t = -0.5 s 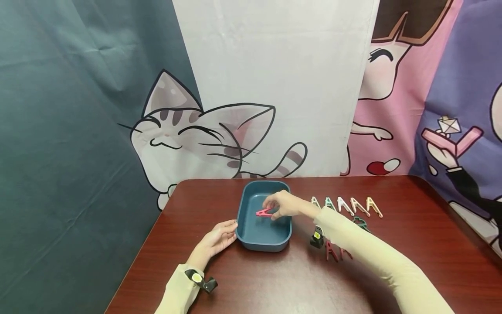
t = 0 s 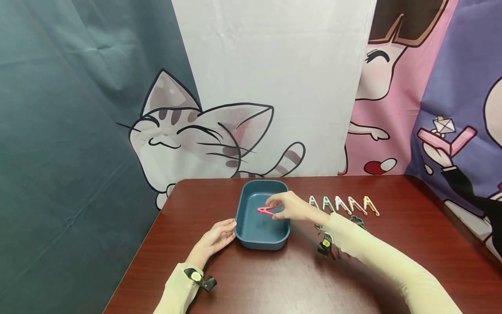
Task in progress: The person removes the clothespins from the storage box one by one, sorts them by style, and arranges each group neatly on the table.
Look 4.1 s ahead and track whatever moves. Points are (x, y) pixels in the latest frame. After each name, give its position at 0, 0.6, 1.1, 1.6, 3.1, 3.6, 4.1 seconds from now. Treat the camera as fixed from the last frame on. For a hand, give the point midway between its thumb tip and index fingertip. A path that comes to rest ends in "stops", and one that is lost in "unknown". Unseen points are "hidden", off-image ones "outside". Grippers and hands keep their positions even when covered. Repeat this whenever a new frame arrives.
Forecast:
pink-red plastic clothespin: (266, 210) (274, 210) (280, 210) (287, 209) (325, 216) (337, 219) (351, 223)
right hand: (268, 213) (276, 214) (283, 214) (290, 213) (327, 222) (340, 226) (352, 230)

